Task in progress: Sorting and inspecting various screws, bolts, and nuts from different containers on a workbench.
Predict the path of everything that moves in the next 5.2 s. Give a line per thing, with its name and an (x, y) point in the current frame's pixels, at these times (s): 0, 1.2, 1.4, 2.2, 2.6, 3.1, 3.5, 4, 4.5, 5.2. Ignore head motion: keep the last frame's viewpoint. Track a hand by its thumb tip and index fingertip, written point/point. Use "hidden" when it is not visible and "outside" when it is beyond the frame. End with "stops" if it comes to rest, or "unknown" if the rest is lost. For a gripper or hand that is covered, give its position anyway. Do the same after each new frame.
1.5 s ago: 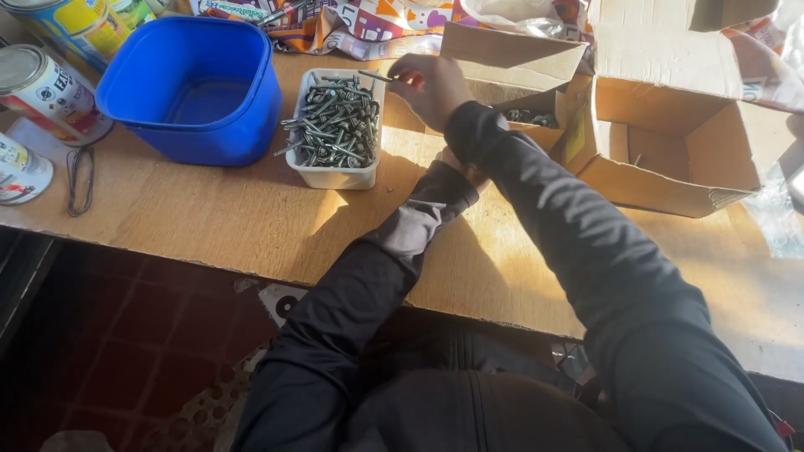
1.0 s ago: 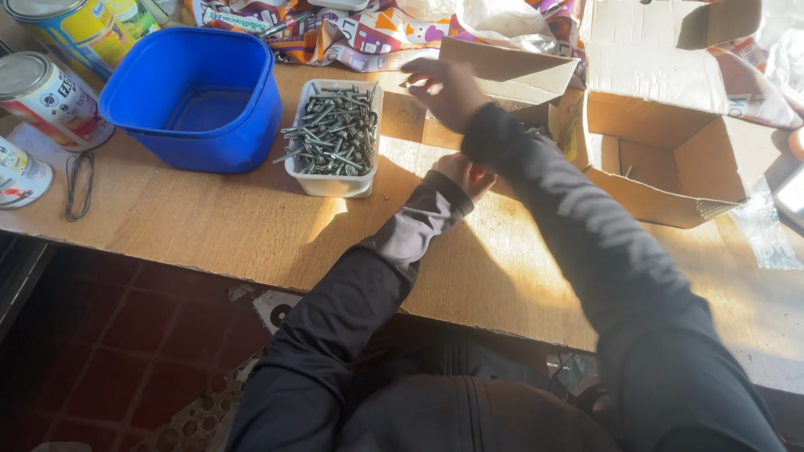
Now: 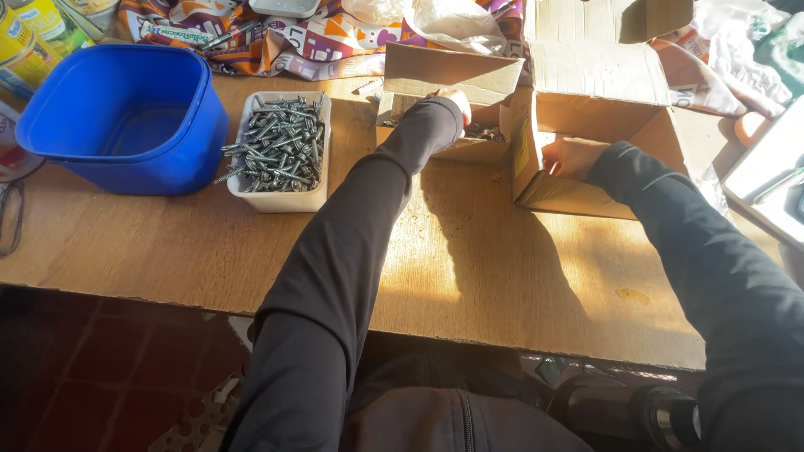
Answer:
large open cardboard box: (601, 136) (593, 137) (592, 136) (624, 150) (637, 158) (654, 155) (619, 161) (633, 159) (650, 159) (645, 160)
small bunch of screws: hidden hidden hidden (589, 201) (589, 201) (589, 201) (589, 201) (589, 201) (568, 209) (567, 224)
left hand: (464, 128)/(459, 131) (439, 127)/(432, 128) (424, 143)/(428, 140) (438, 130)/(443, 125) (498, 92)/(503, 86) (605, 193)/(603, 194) (583, 200)/(580, 202) (508, 245)/(549, 200) (543, 206)/(545, 203) (545, 204)/(545, 202)
right hand: (552, 175)/(538, 166) (574, 188)/(558, 151) (575, 180)/(563, 173) (618, 240)/(593, 225) (611, 248)/(586, 233) (608, 256)/(586, 241) (598, 267)/(575, 247) (597, 260)/(575, 237) (558, 223)/(565, 209) (562, 240)/(555, 229)

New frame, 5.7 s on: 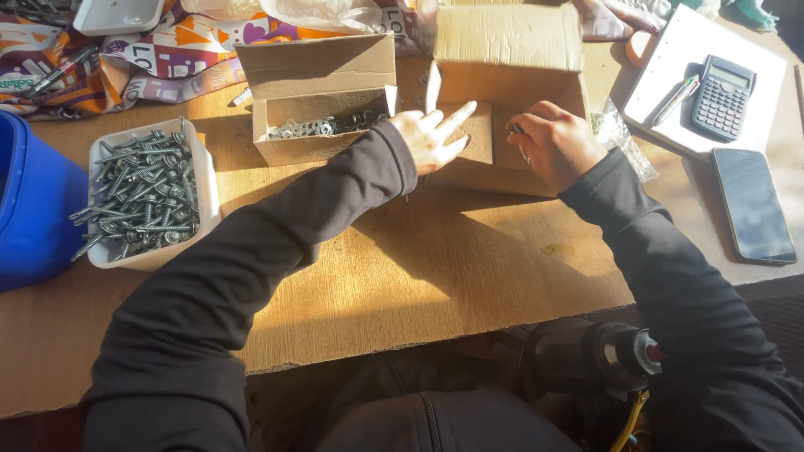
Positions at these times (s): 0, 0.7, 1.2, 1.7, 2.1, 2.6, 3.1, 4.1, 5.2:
large open cardboard box: (509, 107) (503, 83) stops
long hex-head screw: hidden hidden hidden (422, 160) (372, 142) (365, 162) (366, 165) (372, 158) (372, 159)
small bunch of screws: (519, 141) (505, 83) (419, 154) (341, 218) stops
small metal washer: hidden hidden hidden hidden (337, 143) (353, 153) (359, 163) (354, 160) (353, 162)
left hand: (447, 143)/(465, 135) (323, 103)/(312, 96) (300, 110)/(304, 116) (306, 81)/(309, 79) (336, 150)/(332, 128) (350, 162)/(349, 154) (363, 175)/(364, 157) (360, 169)/(355, 146) (362, 169)/(356, 152)
right hand: (509, 139)/(511, 129) (525, 75)/(514, 63) (419, 179)/(414, 180) (425, 161)/(420, 157) (376, 150)/(370, 142) (370, 167)/(363, 163) (374, 163)/(369, 162) (379, 163)/(388, 147) (381, 163)/(385, 152)

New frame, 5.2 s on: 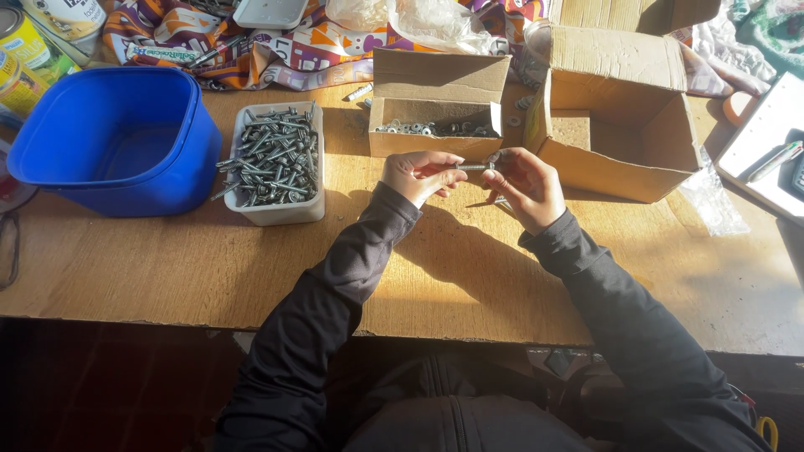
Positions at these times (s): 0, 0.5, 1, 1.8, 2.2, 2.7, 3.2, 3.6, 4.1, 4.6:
right hand: (484, 172)/(488, 163) (483, 172)/(488, 160) (480, 174)/(482, 165) (488, 169)/(485, 178) (485, 172)/(484, 168) (483, 176)/(484, 175) (485, 172)/(483, 180) (480, 177)/(484, 173) stops

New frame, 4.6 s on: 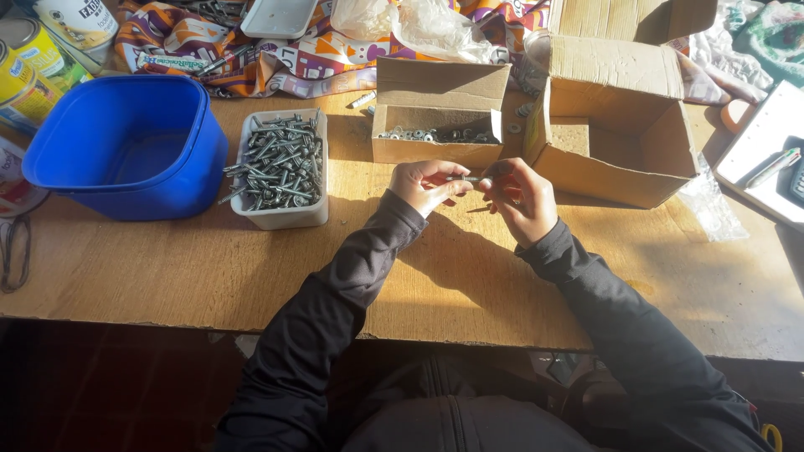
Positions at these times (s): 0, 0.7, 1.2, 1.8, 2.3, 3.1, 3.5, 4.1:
right hand: (483, 184)/(486, 178) (485, 184)/(486, 179) (481, 185)/(484, 180) (488, 180)/(484, 194) (490, 177)/(484, 191) (488, 177)/(482, 195) stops

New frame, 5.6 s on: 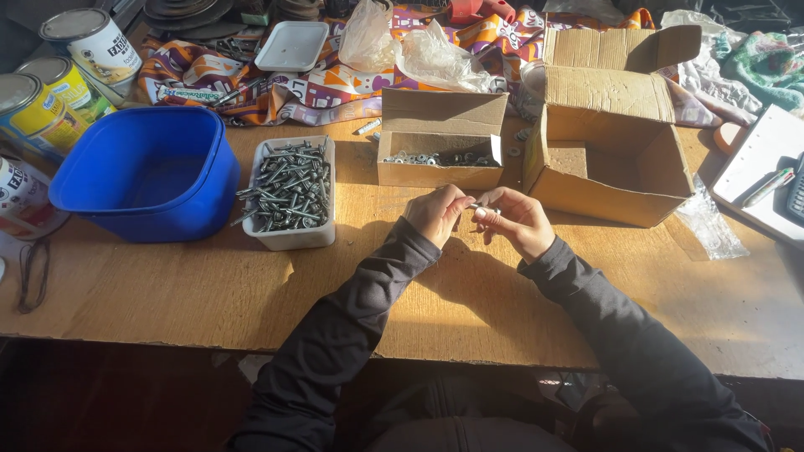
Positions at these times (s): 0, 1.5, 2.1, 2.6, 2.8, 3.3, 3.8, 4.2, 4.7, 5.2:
right hand: (475, 211)/(475, 209) (474, 208)/(472, 211) (476, 205)/(470, 223) (473, 216)/(474, 211) (487, 193)/(472, 222) (476, 212)/(475, 213) stops

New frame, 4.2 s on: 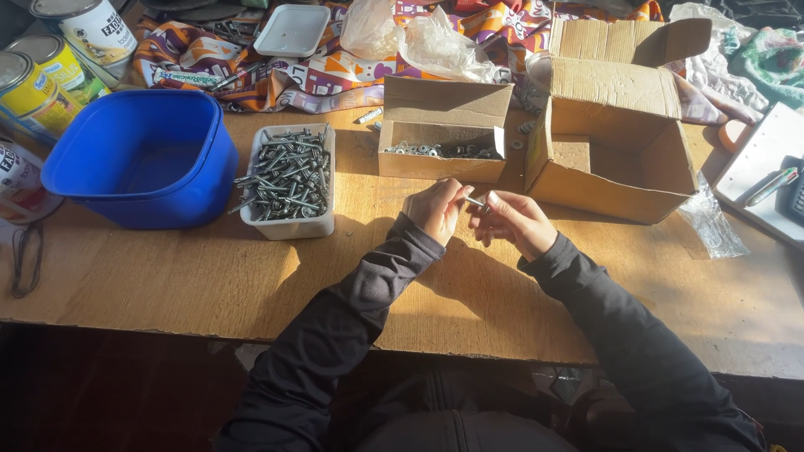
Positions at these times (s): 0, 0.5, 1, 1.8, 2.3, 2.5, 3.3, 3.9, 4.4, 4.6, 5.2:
long hex-head screw: (477, 202) (476, 203) (478, 199) (478, 197) (476, 197) (480, 198) (477, 199) (479, 198) (465, 182) (356, 128) hidden
left hand: (468, 189)/(457, 202) (466, 187)/(457, 202) (465, 185)/(457, 200) (466, 185)/(458, 200) (464, 184)/(457, 199) (465, 183)/(458, 200) (464, 183)/(458, 200) (464, 183)/(457, 198) (443, 165)/(443, 181) (340, 126)/(340, 136) (348, 143)/(345, 135)
right hand: (483, 199)/(474, 208) (482, 201)/(479, 206) (477, 202)/(481, 201) (491, 186)/(475, 205) (482, 198)/(481, 199) (488, 190)/(479, 194) (485, 194)/(484, 195) (477, 208)/(486, 192) (479, 204)/(501, 176) (485, 201)/(496, 183) (500, 213)/(500, 205)

